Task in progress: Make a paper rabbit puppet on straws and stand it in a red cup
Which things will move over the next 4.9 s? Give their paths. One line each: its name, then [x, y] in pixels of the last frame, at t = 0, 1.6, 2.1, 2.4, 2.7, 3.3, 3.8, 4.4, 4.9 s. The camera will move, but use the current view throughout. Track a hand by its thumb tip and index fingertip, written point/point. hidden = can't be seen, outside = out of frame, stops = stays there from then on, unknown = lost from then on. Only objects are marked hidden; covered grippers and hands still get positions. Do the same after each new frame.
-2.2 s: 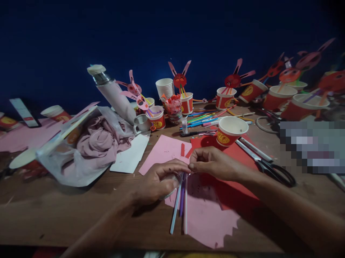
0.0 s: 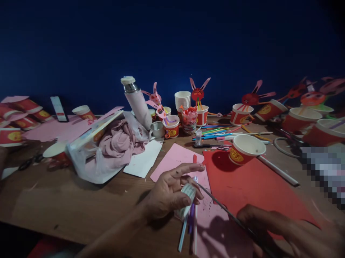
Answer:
roll of clear tape: [185, 199] [188, 202] [197, 208] [194, 213] [195, 216] [195, 221] [194, 217] [207, 237] [214, 252]
black-handled scissors: hidden [287, 219] [287, 215] [286, 212] [285, 208] stops
small strip of clear tape: hidden [207, 166] [210, 167] [208, 170] [209, 179] [212, 184] [208, 178] hidden hidden
left hand: [193, 204]/[202, 169] [199, 200]/[204, 170] [208, 235]/[207, 168] [212, 255]/[205, 174] [213, 254]/[205, 183] outside/[207, 186] outside/[206, 180] outside/[214, 225] outside/[229, 229]

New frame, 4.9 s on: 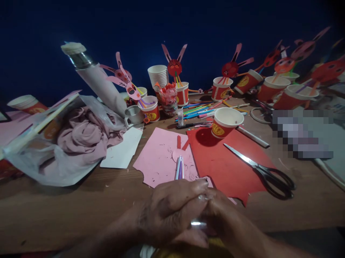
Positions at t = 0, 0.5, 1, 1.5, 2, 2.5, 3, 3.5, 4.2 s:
roll of clear tape: [198, 222] [198, 212] [196, 215] [197, 216] [197, 218] [197, 216] [196, 216] [196, 219] [197, 219]
left hand: [205, 247]/[211, 200] [209, 245]/[208, 187] [210, 245]/[206, 190] [211, 248]/[208, 191] [212, 241]/[208, 192] [214, 247]/[209, 190] [212, 249]/[205, 190] [211, 248]/[206, 199] [212, 251]/[206, 198]
right hand: [197, 204]/[189, 206] [204, 225]/[198, 217] [198, 212]/[193, 209] [205, 223]/[194, 210] [199, 217]/[189, 211] [202, 211]/[189, 204] [203, 216]/[191, 205] [203, 206]/[188, 202] [201, 216]/[195, 213]

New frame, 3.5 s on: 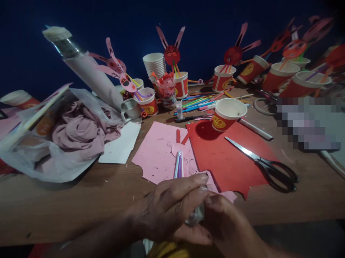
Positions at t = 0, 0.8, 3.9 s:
roll of clear tape: [195, 214] [196, 215] [190, 209]
right hand: [202, 201]/[187, 197] [200, 211]/[193, 209] [200, 220]/[189, 211]

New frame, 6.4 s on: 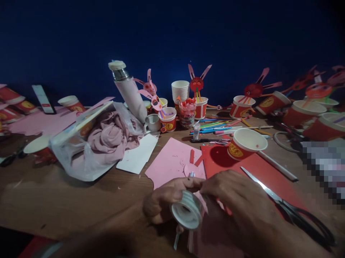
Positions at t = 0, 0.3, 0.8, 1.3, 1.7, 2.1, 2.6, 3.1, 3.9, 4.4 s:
roll of clear tape: hidden [188, 204] [187, 208] [196, 224] [197, 225] [201, 233] [167, 149] [173, 145] stops
small strip of clear tape: hidden [207, 169] [209, 170] [211, 177] [213, 177] [224, 166] [225, 167] [222, 168] [206, 191] hidden
right hand: [210, 194]/[205, 200] [221, 171]/[214, 171] [219, 173]/[212, 169] [217, 177]/[211, 171] [216, 174]/[215, 181] [228, 167]/[227, 173] [228, 164]/[227, 174] [224, 166]/[224, 174] [211, 181]/[203, 180] [207, 183]/[198, 180]

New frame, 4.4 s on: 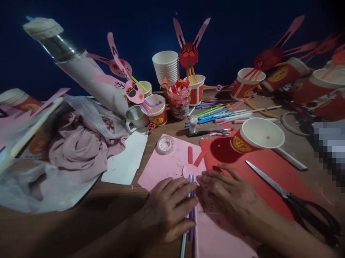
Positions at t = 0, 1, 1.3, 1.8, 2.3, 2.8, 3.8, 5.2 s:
small strip of clear tape: hidden hidden hidden hidden hidden hidden [215, 172] [194, 174]
right hand: [210, 191]/[200, 189] [212, 193]/[199, 186] [209, 190]/[199, 185] [211, 187]/[198, 180] [211, 191]/[197, 178] [213, 192]/[197, 178] [211, 173]/[213, 179] [197, 174]/[203, 171]

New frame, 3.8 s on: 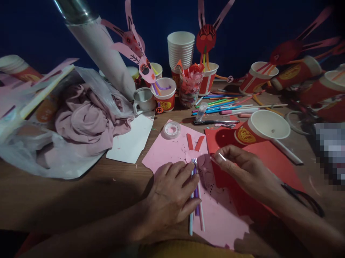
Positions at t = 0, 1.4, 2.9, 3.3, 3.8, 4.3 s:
small strip of clear tape: [220, 156] [198, 158] [194, 161] stops
right hand: [217, 156]/[218, 163] [202, 158]/[208, 156] [202, 160]/[207, 157] stops

